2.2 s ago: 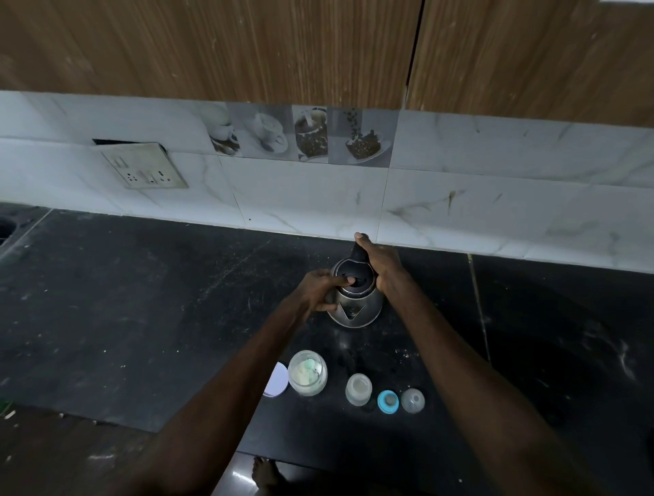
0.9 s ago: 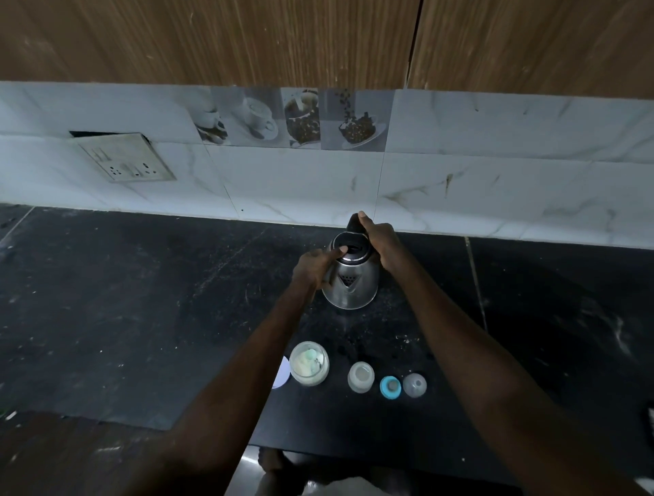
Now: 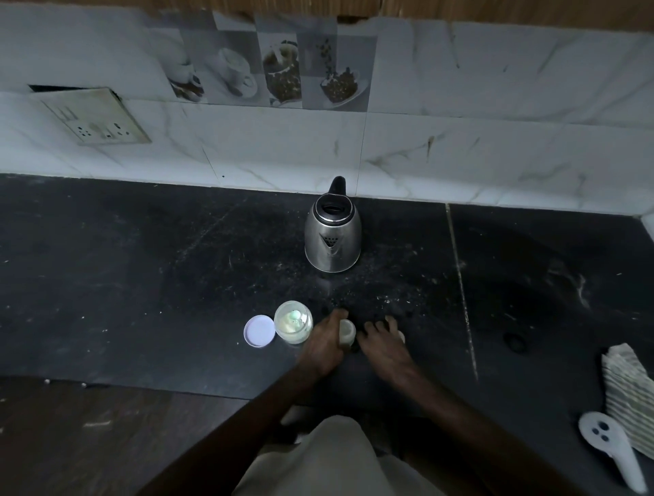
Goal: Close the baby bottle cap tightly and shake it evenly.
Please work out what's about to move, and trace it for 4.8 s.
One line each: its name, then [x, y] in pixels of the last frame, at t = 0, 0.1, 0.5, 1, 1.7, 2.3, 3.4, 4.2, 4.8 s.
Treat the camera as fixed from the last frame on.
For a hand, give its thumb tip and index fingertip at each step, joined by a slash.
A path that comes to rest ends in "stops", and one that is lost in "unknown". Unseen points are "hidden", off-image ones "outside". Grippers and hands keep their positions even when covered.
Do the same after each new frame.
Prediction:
blue bottle ring with nipple: [366, 343] [365, 344] [348, 330] [339, 326] [335, 333] [337, 328] [338, 332] stops
clear dome bottle cap: [400, 337] [400, 337] [400, 337] [400, 337] [400, 337] [400, 337] [400, 337] [374, 321] [346, 329]
right hand: [378, 356]/[373, 346] [380, 361]/[374, 348] [359, 339]/[349, 319] [338, 332]/[351, 312] [337, 337]/[338, 317] [343, 329]/[350, 318] [337, 337]/[336, 317] [374, 327]/[378, 308] [350, 333]/[338, 324]

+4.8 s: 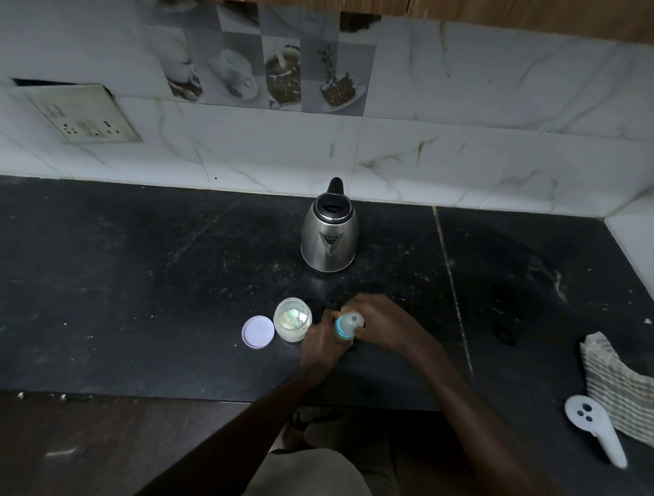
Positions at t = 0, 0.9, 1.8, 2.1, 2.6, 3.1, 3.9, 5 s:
clear baby bottle: [343, 334] [341, 336] hidden hidden hidden [359, 316] [343, 306] [368, 285]
blue bottle ring with nipple: [344, 327] [344, 330] [345, 332] [345, 330] [344, 327] [365, 304] [359, 292] [402, 270]
clear dome bottle cap: [352, 322] [346, 325] [344, 326] [344, 325] [345, 323] [371, 293] [367, 283] [417, 264]
left hand: [355, 335]/[338, 318] [356, 336]/[337, 318] [355, 338]/[339, 318] [352, 327]/[340, 312] [351, 330]/[343, 316] [364, 321]/[353, 298] [349, 321]/[342, 280] [283, 258]/[304, 253]
right hand: [355, 326]/[343, 318] [355, 326]/[348, 312] [327, 321]/[341, 280] [309, 315]/[323, 277] [327, 341]/[336, 294] [351, 320]/[376, 269] [331, 313]/[375, 270] [365, 282]/[419, 250]

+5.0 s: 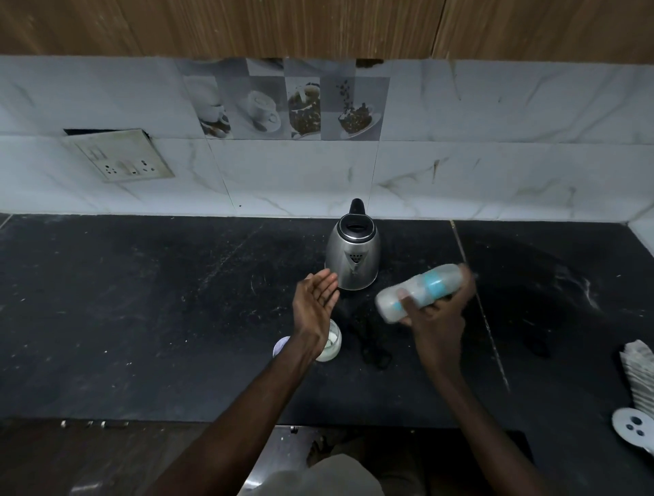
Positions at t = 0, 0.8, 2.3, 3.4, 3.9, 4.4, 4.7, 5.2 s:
clear baby bottle: [401, 301] [393, 286] [394, 286] [404, 280] [386, 294] [410, 277] [379, 295] [367, 303]
blue bottle ring with nipple: [433, 284] [425, 268] [430, 274] [438, 264] [407, 271] [449, 267] [407, 272] [391, 281]
clear dome bottle cap: [449, 278] [439, 260] [448, 268] [455, 258] [419, 259] [468, 263] [422, 261] [404, 270]
left hand: [313, 278]/[332, 273] [333, 281]/[353, 279] [338, 277]/[363, 274] [340, 278]/[363, 277] [346, 281]/[367, 280] [340, 283]/[362, 283] stops
right hand: [397, 298]/[448, 265] [393, 282]/[451, 248] [389, 282]/[455, 253] [407, 272]/[469, 249] [388, 283]/[442, 243] [407, 270]/[473, 248] [384, 282]/[440, 249] [363, 298]/[410, 257]

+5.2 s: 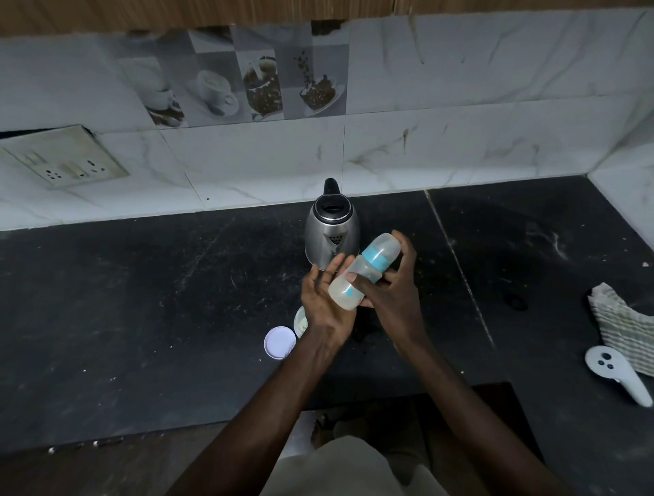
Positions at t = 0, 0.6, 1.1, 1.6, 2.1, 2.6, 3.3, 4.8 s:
clear baby bottle: [354, 284] [366, 268] [364, 275] [363, 283] [368, 288] [395, 257] [360, 281] [390, 248]
blue bottle ring with nipple: [375, 259] [392, 240] [382, 246] [375, 252] [373, 260] [415, 224] [383, 256] [426, 233]
clear dome bottle cap: [386, 246] [405, 227] [391, 231] [382, 236] [378, 241] [431, 202] [396, 243] [448, 224]
left hand: [320, 267]/[345, 260] [322, 265]/[346, 258] [325, 268]/[348, 263] [321, 270]/[344, 263] [326, 270]/[349, 262] [337, 269]/[361, 262] [330, 268]/[353, 261] [335, 254]/[362, 249]
right hand: [349, 279]/[391, 233] [368, 259]/[416, 214] [362, 273]/[395, 215] [364, 278]/[384, 221] [368, 290]/[375, 226] [401, 260]/[439, 180] [364, 268]/[409, 223] [379, 262]/[440, 219]

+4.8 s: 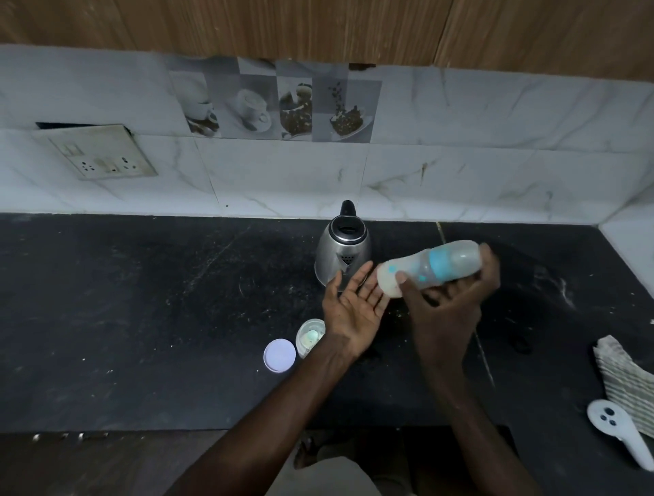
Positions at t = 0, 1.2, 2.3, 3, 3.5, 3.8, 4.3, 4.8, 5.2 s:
clear baby bottle: [404, 274] [384, 303] [405, 303] [391, 318] [388, 323] [394, 319] [378, 322] [432, 273] [391, 286]
blue bottle ring with nipple: [440, 264] [409, 284] [435, 293] [410, 294] [409, 298] [419, 296] [396, 296] [472, 267] [425, 269]
clear dome bottle cap: [463, 258] [423, 274] [451, 291] [419, 285] [417, 289] [431, 287] [407, 285] [492, 265] [442, 262]
left hand: [347, 273]/[373, 271] [346, 285]/[368, 284] [338, 286]/[361, 282] [344, 296]/[366, 290] [350, 297]/[371, 292] [345, 294]/[367, 288] [337, 294]/[359, 288] [330, 297]/[353, 289] [326, 296]/[349, 289]
right hand: [391, 287]/[455, 252] [379, 299]/[435, 265] [410, 287]/[455, 282] [396, 301]/[429, 279] [395, 307]/[422, 286] [397, 306]/[433, 282] [377, 312]/[411, 276] [431, 268]/[497, 258] [394, 278]/[451, 251]

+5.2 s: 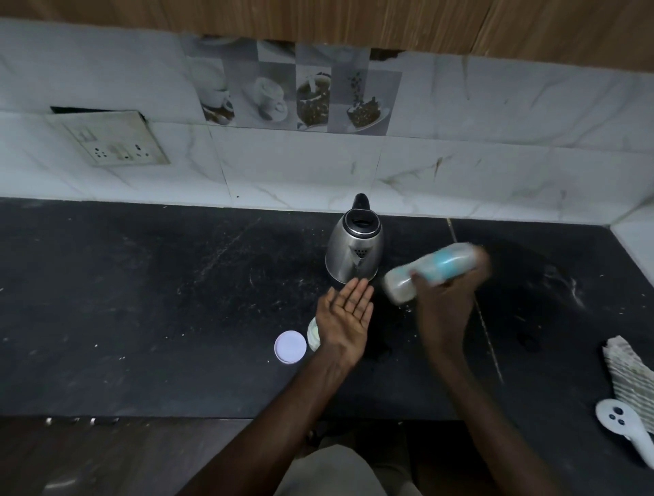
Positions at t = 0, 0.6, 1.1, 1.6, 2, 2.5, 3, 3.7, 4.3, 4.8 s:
clear baby bottle: [409, 280] [435, 254] [373, 304] [378, 303] [398, 302] [402, 287] [436, 271] [396, 296] [399, 299] [382, 303]
blue bottle ring with nipple: [445, 264] [475, 244] [392, 280] [387, 282] [408, 283] [427, 266] [466, 249] [416, 275] [415, 272] [407, 283]
clear dome bottle cap: [463, 257] [494, 239] [401, 269] [392, 267] [415, 268] [440, 254] [485, 235] [431, 261] [426, 256] [420, 271]
left hand: [340, 289]/[363, 282] [332, 288]/[354, 282] [350, 286]/[371, 283] [357, 278]/[380, 278] [359, 276]/[380, 279] [358, 277]/[381, 278] [359, 278]/[383, 277] [357, 279]/[382, 277] [352, 282]/[376, 281] [346, 283]/[369, 282]
right hand: [413, 272]/[472, 247] [432, 251]/[486, 242] [370, 300]/[406, 257] [378, 305]/[394, 255] [393, 298]/[428, 253] [401, 274]/[451, 246] [445, 258]/[502, 230] [403, 281]/[454, 249] [401, 292]/[435, 243] [384, 297]/[430, 260]

